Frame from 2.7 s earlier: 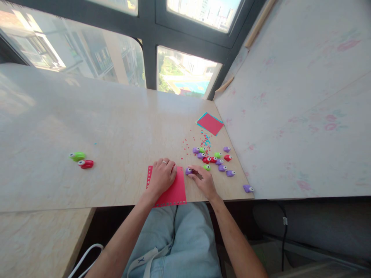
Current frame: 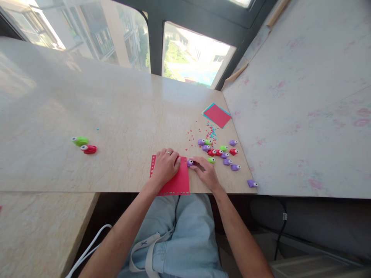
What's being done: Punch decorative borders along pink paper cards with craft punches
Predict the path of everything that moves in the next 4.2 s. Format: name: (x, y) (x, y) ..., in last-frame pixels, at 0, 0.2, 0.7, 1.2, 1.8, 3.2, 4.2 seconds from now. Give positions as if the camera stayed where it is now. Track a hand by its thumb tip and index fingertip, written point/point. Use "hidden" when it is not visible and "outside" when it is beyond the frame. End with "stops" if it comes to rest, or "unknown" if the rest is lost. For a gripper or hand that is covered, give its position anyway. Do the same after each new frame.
right hand: (192, 166)/(189, 159) (191, 166)/(189, 159) (191, 164)/(188, 157) (190, 167)/(186, 160) (189, 164)/(186, 158) (189, 165)/(188, 156) (185, 160)/(193, 168)

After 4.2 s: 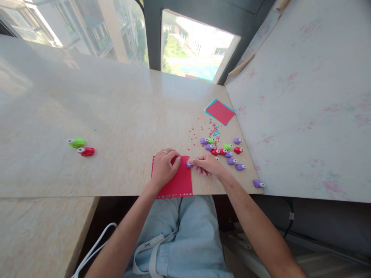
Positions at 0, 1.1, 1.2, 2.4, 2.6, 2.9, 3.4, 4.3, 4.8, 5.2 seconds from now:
purple craft punch: (189, 164) (188, 165) (189, 164) (190, 162) (194, 160) (194, 154) (127, 148) (73, 158) stops
right hand: (188, 161)/(196, 169) (187, 162)/(198, 170) (187, 162)/(198, 170) (189, 166)/(189, 159) (192, 162)/(192, 158) (191, 156)/(192, 153) (122, 154)/(125, 151) (92, 170)/(85, 160) (156, 164)/(152, 159) (215, 163)/(215, 156)

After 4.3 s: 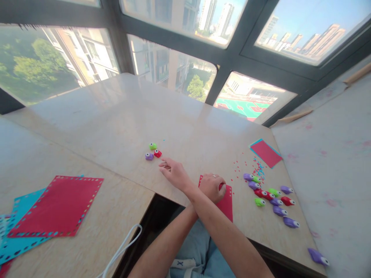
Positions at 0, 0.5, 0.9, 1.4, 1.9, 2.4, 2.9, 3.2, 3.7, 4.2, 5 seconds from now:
green craft punch: (260, 202) (260, 202) (260, 202) (249, 201) (240, 191) (240, 195) (238, 196) (238, 196) stops
right hand: (161, 169)/(158, 160) (217, 183)/(213, 178) (263, 203)/(263, 196) (250, 206)/(250, 198) (238, 194)/(238, 189) (243, 197)/(240, 191) (242, 200)/(239, 191) (241, 200)/(239, 193) stops

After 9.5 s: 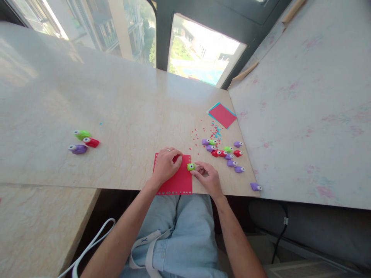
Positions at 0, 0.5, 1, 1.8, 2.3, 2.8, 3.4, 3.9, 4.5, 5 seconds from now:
green craft punch: (191, 167) (190, 167) (190, 168) (190, 168) (190, 168) (192, 168) (196, 160) (130, 155) (98, 157) (87, 151)
right hand: (192, 171)/(194, 164) (192, 164)/(198, 174) (190, 165)/(198, 175) (190, 166)/(202, 175) (189, 166)/(202, 176) (189, 175)/(189, 164) (193, 165)/(194, 159) (124, 162)/(127, 158) (99, 163)/(92, 158) (135, 160)/(135, 154)

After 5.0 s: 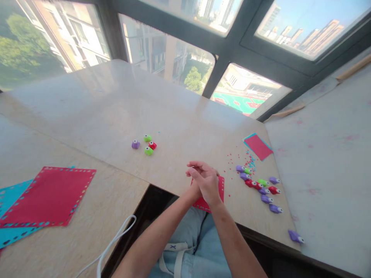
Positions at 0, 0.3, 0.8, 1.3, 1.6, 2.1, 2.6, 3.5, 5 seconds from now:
purple craft punch: (245, 176) (245, 176) (245, 176) (245, 176) (245, 176) (243, 177) (239, 184) (235, 182) (230, 189)
right hand: (191, 168)/(189, 163) (233, 197)/(230, 194) (236, 197)/(246, 184) (243, 193)/(248, 183) (249, 190)/(257, 180) (242, 181)/(246, 174) (237, 185)/(238, 183) (233, 183)/(234, 177) (232, 192)/(229, 185)

